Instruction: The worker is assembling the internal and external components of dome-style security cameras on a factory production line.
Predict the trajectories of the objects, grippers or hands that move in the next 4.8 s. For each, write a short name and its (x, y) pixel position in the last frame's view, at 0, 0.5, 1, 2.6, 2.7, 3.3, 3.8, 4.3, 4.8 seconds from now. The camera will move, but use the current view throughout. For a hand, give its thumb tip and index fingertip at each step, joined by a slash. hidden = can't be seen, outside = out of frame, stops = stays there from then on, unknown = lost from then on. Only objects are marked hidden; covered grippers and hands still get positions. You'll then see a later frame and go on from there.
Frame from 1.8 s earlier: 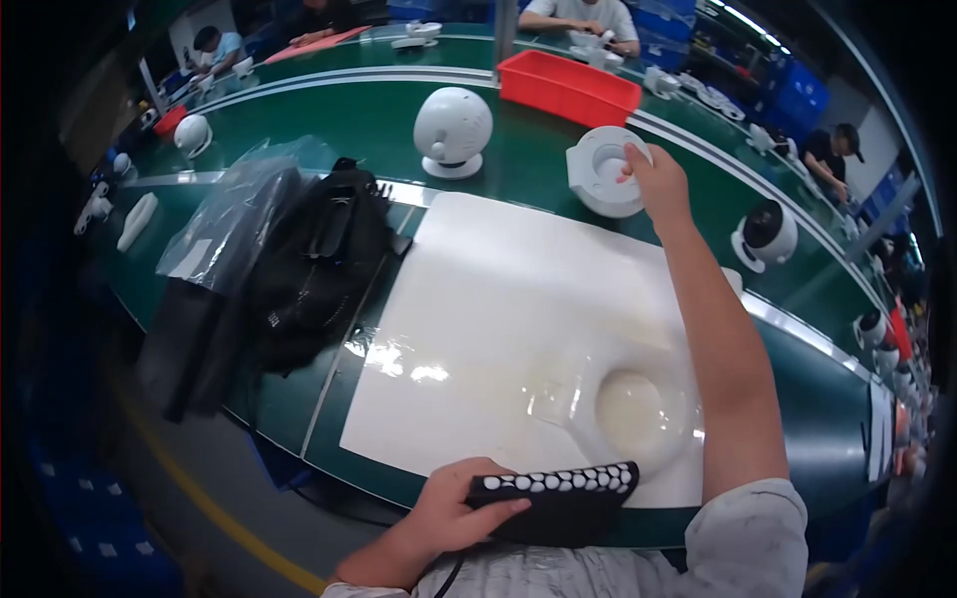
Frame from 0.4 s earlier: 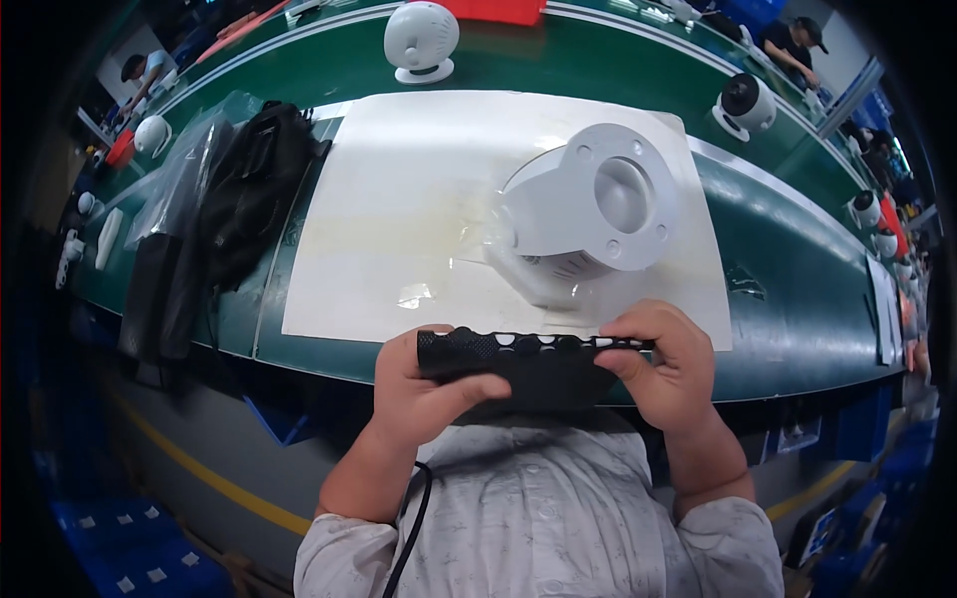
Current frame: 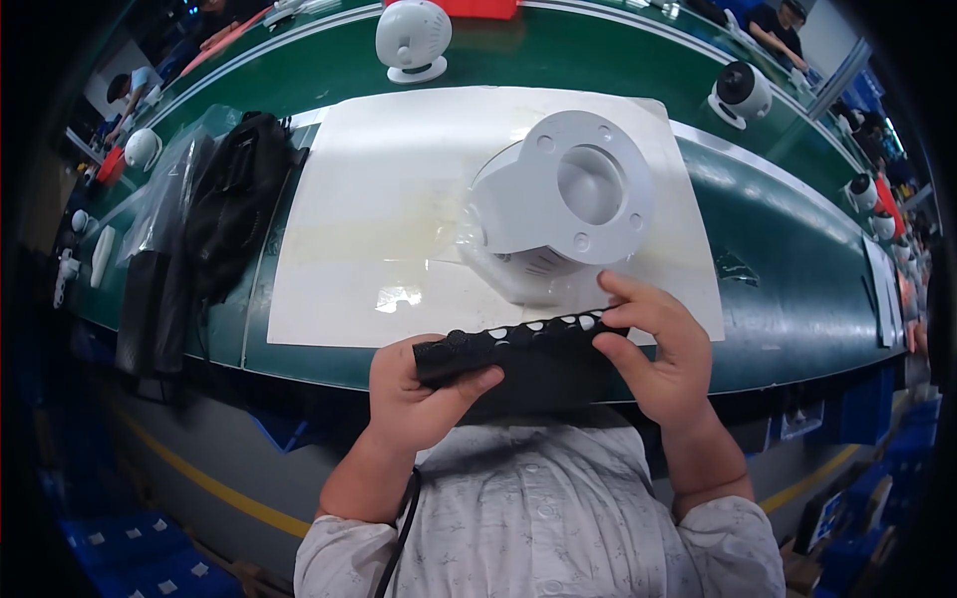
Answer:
black sheet of adhesive foot pads: (523, 359) (534, 357) (538, 372) (571, 322) (569, 322) (567, 314) (571, 312) (570, 304) (575, 300)
left hand: (495, 374)/(486, 361) (496, 378)/(485, 363) (500, 390)/(478, 387) (533, 345)/(533, 322) (533, 345)/(534, 321) (537, 329)/(535, 304) (540, 325)/(540, 301) (541, 317)/(537, 301) (541, 313)/(539, 295)
right hand: (598, 348)/(615, 318) (595, 359)/(631, 323) (593, 360)/(682, 282) (586, 193)/(558, 116) (590, 201)/(557, 134) (590, 242)/(594, 239) (599, 262)/(598, 238) (604, 304)/(606, 298) (639, 234)/(634, 209)

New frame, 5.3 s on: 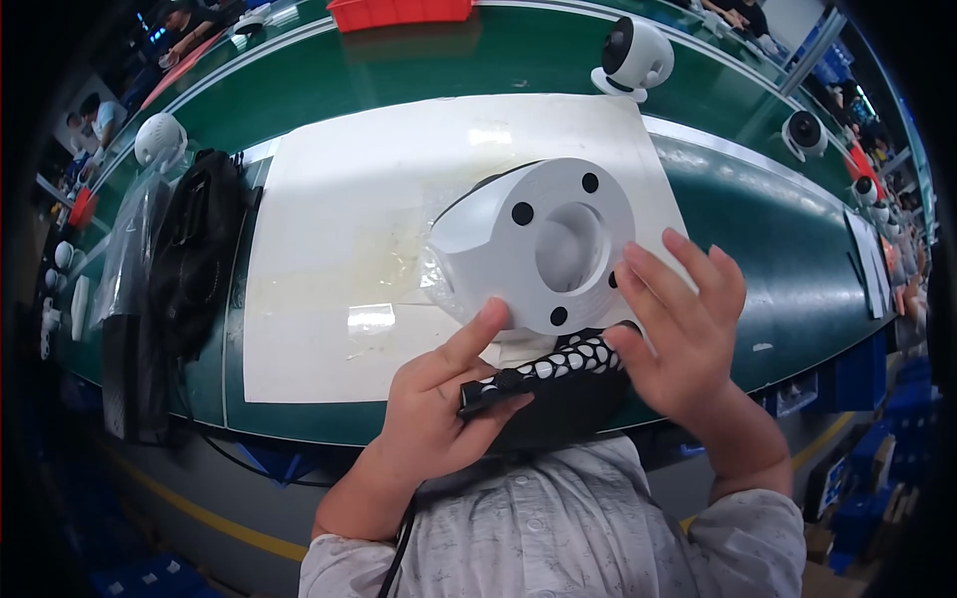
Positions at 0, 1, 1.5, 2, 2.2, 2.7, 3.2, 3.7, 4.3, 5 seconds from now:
white dome camera with ring base: (535, 247) (565, 243) (554, 242) (561, 244) (561, 244) (571, 240) (568, 243) (570, 243) (574, 243) (696, 48)
black sheet of adhesive foot pads: (553, 384) (568, 384) (572, 384) (572, 385) (578, 384) (580, 388) (586, 389) (590, 392) (588, 389) (499, 392)
left hand: (514, 400)/(513, 380) (520, 400)/(509, 391) (524, 403)/(516, 386) (525, 402)/(520, 389) (531, 400)/(521, 390) (534, 403)/(523, 391) (542, 410)/(534, 392) (544, 411)/(537, 395) (540, 409)/(535, 383) (468, 392)/(409, 319)
right hand: (622, 330)/(630, 286) (665, 258)/(599, 240) (656, 282)/(668, 268) (645, 301)/(666, 288) (674, 288)/(677, 275) (638, 278)/(609, 235) (647, 284)/(610, 229) (648, 282)/(609, 229) (644, 282)/(615, 251) (651, 108)/(651, 96)

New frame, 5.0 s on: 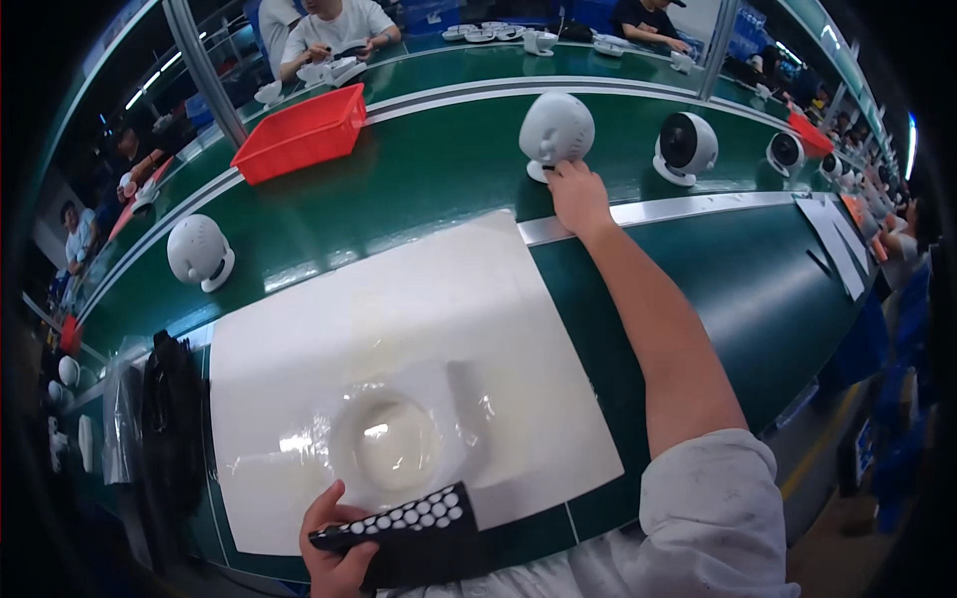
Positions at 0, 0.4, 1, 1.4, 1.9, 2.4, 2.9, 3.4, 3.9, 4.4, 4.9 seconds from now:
white dome camera with ring base: (556, 135) (603, 144) stops
white dome camera with ring base: (685, 147) (685, 147) (702, 145) (701, 150) (698, 152) (497, 361) (287, 509) (287, 509) (287, 509) (289, 502) (303, 487)
black sheet of adhesive foot pads: (411, 538) (378, 543) (372, 552) (361, 571) (361, 565) (411, 594) outside outside outside (369, 582) (389, 567)
left hand: (381, 546)/(329, 485) (347, 552)/(312, 501) (348, 561)/(315, 517) (334, 569)/(300, 529) (317, 566)/(285, 534) outside/(352, 581) outside/(328, 591) (355, 597)/(339, 597) outside/(342, 597) (351, 575)/(323, 570) (366, 575)/(345, 563)
right hand: (543, 190)/(543, 175) (651, 161)/(665, 150) (674, 171)/(691, 160) (683, 165)/(696, 165) (700, 158)/(707, 150) (670, 277)/(643, 191) outside/(334, 568) outside outside (312, 477)/(224, 350) (332, 501)/(210, 488)

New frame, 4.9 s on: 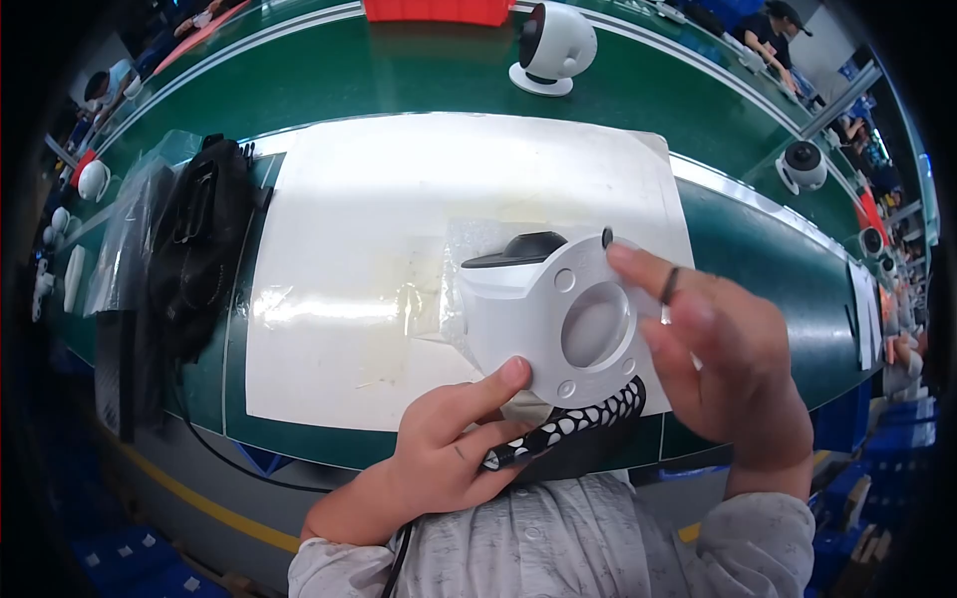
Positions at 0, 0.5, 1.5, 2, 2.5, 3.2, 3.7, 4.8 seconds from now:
white dome camera with ring base: (550, 314) (563, 310) (566, 285) (566, 273) (564, 264) (568, 269) (591, 240) (675, 139)
black sheet of adhesive foot pads: (576, 435) (576, 428) (573, 414) (567, 404) (568, 404) (583, 389) (581, 388) (547, 380)
left hand: (525, 447)/(521, 426) (524, 435)/(527, 411) (537, 419)/(537, 396) (540, 405)/(539, 379) (543, 396)/(544, 372) (547, 392)/(542, 370) (523, 411)/(530, 389) (498, 414)/(507, 387)
right hand: (658, 320)/(674, 237) (604, 283)/(596, 145) (598, 362)/(608, 355) (604, 389)/(616, 340) (579, 389)/(588, 371) (653, 341)/(673, 291) (675, 250)/(656, 211) (690, 129)/(701, 125)

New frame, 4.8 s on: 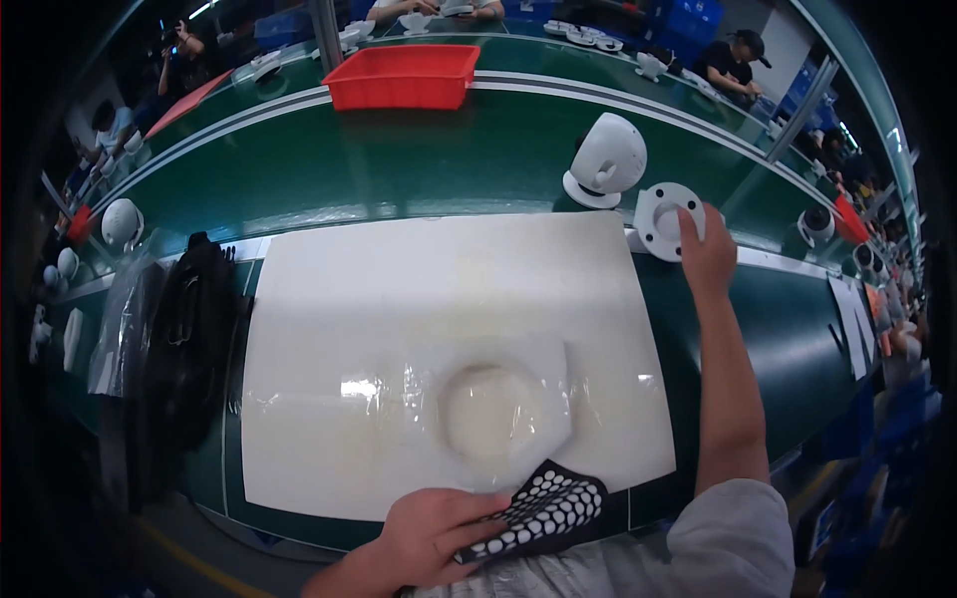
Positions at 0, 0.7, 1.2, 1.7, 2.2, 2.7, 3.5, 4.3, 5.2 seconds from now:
white dome camera with ring base: (668, 220) (649, 166) stops
white dome camera with ring base: (606, 160) (501, 132) (514, 132) (514, 132) (514, 132) (514, 132) (622, 137) (777, 142) (735, 138)
black sheet of adhesive foot pads: (541, 516) (510, 504) (497, 497) (451, 491) (437, 401) (433, 396) (409, 438) (409, 433) (412, 429)
left hand: (493, 547)/(500, 527) (472, 512)/(469, 491) (466, 500)/(464, 474) (417, 470)/(406, 438) (396, 376)/(387, 324) (386, 384)/(393, 354) (406, 370)/(404, 355) (401, 367)/(403, 348) (402, 364)/(402, 345)
right hand: (686, 216)/(697, 209) (486, 188)/(486, 174) (555, 305)/(538, 280) (530, 302)/(522, 276) (501, 307)/(499, 287) (494, 211)/(513, 193) (711, 153)/(683, 141) (791, 195)/(795, 190) (777, 180)/(767, 164)

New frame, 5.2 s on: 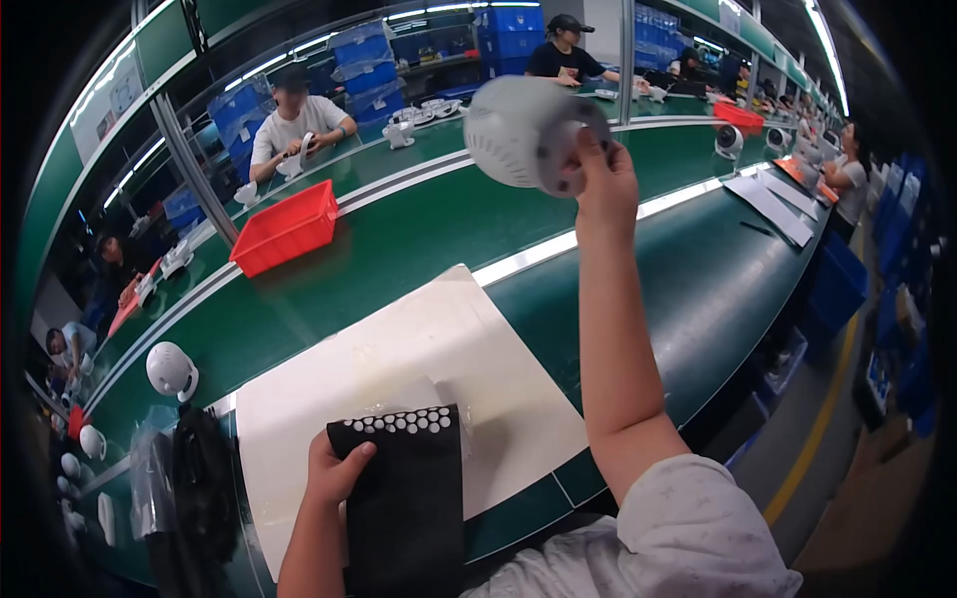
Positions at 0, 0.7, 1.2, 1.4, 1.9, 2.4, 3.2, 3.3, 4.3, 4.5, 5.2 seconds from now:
white dome camera with ring base: (534, 135) (620, 195) (620, 202) (612, 189) (603, 195) (597, 199) (506, 191) (501, 200) (346, 443) (341, 429) (320, 414)
black sheet of adhesive foot pads: (401, 496) (397, 493) (396, 489) (398, 488) (400, 489) (397, 487) (392, 484) (392, 482) (421, 518) (425, 520) hidden
right hand: (587, 142)/(576, 135) (484, 188)/(543, 139) (488, 186)/(550, 139) (490, 190)/(549, 140) (498, 197)/(549, 148) (498, 205)/(545, 158) (549, 173)/(542, 167) (538, 180)/(529, 177) (311, 382)/(366, 400) (338, 413)/(373, 426) (357, 466)/(397, 469)

